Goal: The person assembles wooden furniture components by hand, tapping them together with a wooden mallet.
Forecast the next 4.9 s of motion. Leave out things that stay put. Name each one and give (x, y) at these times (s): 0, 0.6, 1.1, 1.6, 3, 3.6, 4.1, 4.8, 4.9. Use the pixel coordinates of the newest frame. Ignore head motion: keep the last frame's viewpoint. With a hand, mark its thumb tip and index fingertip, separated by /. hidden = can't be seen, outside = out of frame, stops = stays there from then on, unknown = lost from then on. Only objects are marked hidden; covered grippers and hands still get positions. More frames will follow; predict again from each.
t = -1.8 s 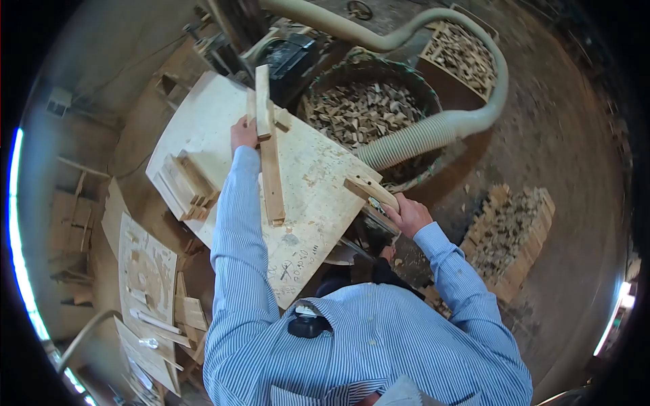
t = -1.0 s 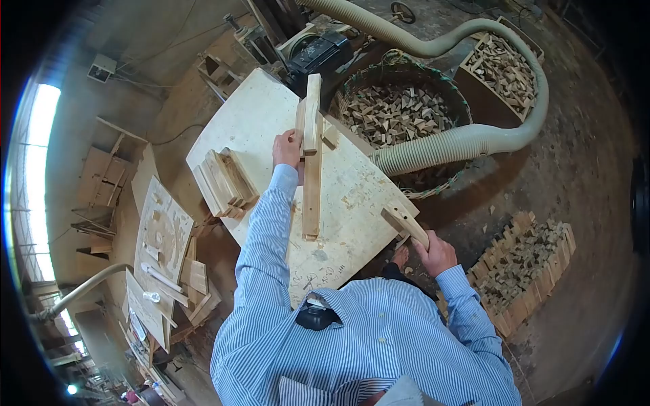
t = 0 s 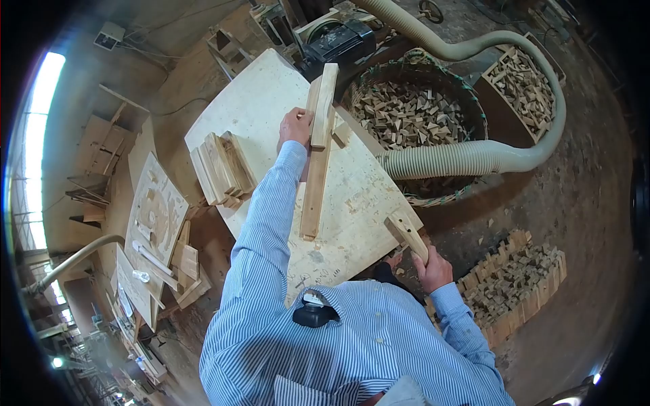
sliding plywood saw table with fence and handle: (307, 176) (286, 150) (278, 137) (297, 160) (313, 174) (291, 149) (284, 137) (301, 166) (306, 170)
short wooden slat: (312, 104) (294, 82) (289, 74) (299, 82) (319, 96) (299, 76) (293, 71) (305, 89) (304, 90)
left hand: (311, 114)/(307, 114) (291, 88)/(287, 87) (289, 79)/(285, 78) (300, 92)/(296, 84) (317, 104)/(310, 104) (298, 82)/(293, 83) (294, 74)/(290, 75) (305, 96)/(299, 86) (301, 100)/(296, 89)
right hand: (416, 257)/(426, 249) (394, 220)/(403, 214) (385, 201)/(398, 199) (403, 219)/(414, 217) (419, 254)/(428, 246) (400, 220)/(410, 214) (392, 203)/(404, 202) (409, 230)/(421, 227) (414, 236)/(425, 233)

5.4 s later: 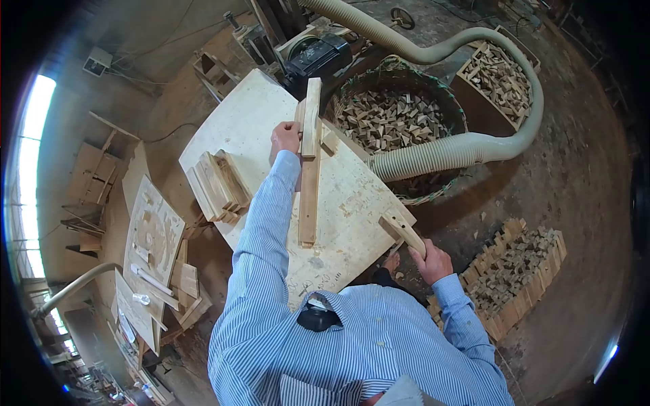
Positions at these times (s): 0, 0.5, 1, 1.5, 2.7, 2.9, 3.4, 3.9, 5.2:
sliding plywood saw table with fence and handle: (300, 189) (297, 186) (283, 166) (273, 152) (300, 188) (302, 188) (298, 184) (285, 167) (288, 178)
short wooden slat: (300, 115) (297, 106) (281, 91) (270, 85) (298, 117) (302, 114) (299, 103) (284, 88) (287, 100)
left hand: (297, 123)/(296, 124) (294, 112)/(292, 114) (278, 95)/(276, 99) (269, 85)/(267, 88) (291, 124)/(287, 126) (300, 120)/(298, 122) (296, 106)/(295, 109) (280, 92)/(280, 96) (289, 106)/(287, 94)
right hand: (414, 250)/(422, 243) (409, 249)/(418, 242) (389, 223)/(398, 215) (371, 201)/(383, 199) (413, 251)/(422, 245) (414, 254)/(425, 249) (410, 252)/(421, 247) (391, 226)/(400, 219) (399, 237)/(408, 231)

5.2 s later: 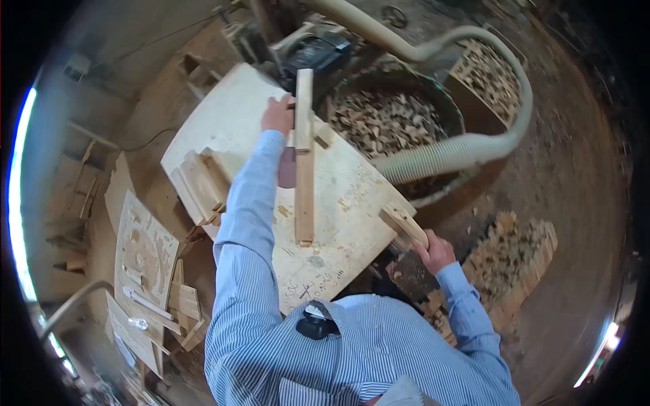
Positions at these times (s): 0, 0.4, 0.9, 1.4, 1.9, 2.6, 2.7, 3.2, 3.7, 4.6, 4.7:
sliding plywood saw table with fence and handle: (289, 187) (294, 206) (310, 210) (310, 210) (310, 210) (310, 210) (310, 210) (310, 210) (313, 206) stops
short wooden slat: (289, 103) (295, 130) (424, 260) hidden hidden hidden hidden hidden hidden hidden hidden
brown wooden slat: hidden hidden hidden hidden (257, 213) (244, 196) (244, 194) (252, 182) (300, 153) (321, 136) (321, 135)
left hand: (293, 109)/(290, 97) (300, 129)/(290, 128) (419, 261)/(428, 247) (407, 274)/(410, 258) (312, 240)/(298, 230) (268, 220)/(263, 200) (275, 215)/(271, 199) (276, 193)/(255, 178) (295, 161)/(288, 150) (317, 148)/(309, 140) (317, 148)/(309, 140)
right hand: (416, 244)/(423, 237) (432, 254)/(438, 245) (437, 267)/(436, 244) (523, 157)/(517, 153) (436, 262)/(444, 234) (431, 259)/(441, 236) (431, 259)/(441, 236) (433, 258)/(442, 235) (434, 259)/(442, 235) (432, 257)/(438, 239) (432, 257)/(438, 240)

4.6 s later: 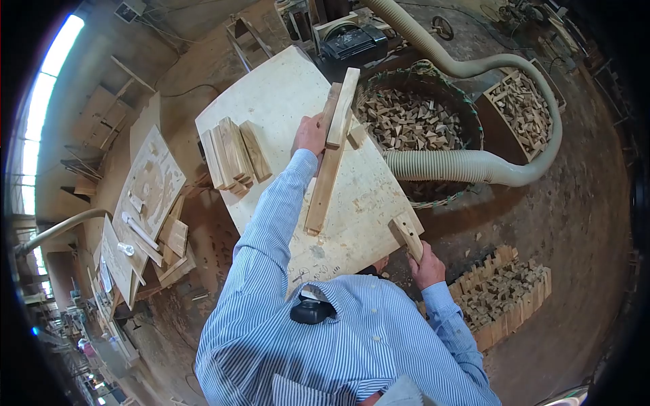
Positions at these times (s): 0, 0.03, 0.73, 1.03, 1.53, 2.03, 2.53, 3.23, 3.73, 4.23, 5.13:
sliding plywood saw table with fence and handle: (311, 174) (311, 173) (302, 155) (294, 139) (286, 125) (291, 149) (300, 168) (303, 170) (294, 154) (285, 131) (285, 153)
brown wooden slat: (329, 110) (330, 109) (317, 91) (305, 76) (296, 70) (303, 81) (310, 109) (316, 103) (305, 87) (292, 67) (297, 81)
left hand: (325, 122)/(320, 114) (325, 122)/(321, 114) (314, 100)/(308, 95) (305, 86)/(299, 82) (297, 73)/(293, 70) (303, 87)/(300, 83) (303, 112)/(298, 102) (310, 115)/(306, 111) (303, 96)/(298, 94) (293, 76)/(291, 75) (296, 88)/(293, 84)
right hand: (410, 257)/(422, 241) (411, 257)/(422, 242) (399, 236)/(410, 221) (387, 213)/(398, 201) (374, 191)/(386, 182) (385, 213)/(398, 207) (397, 248)/(409, 239) (393, 260)/(406, 251) (385, 240)/(397, 228) (373, 206)/(386, 197) (377, 220)/(391, 214)

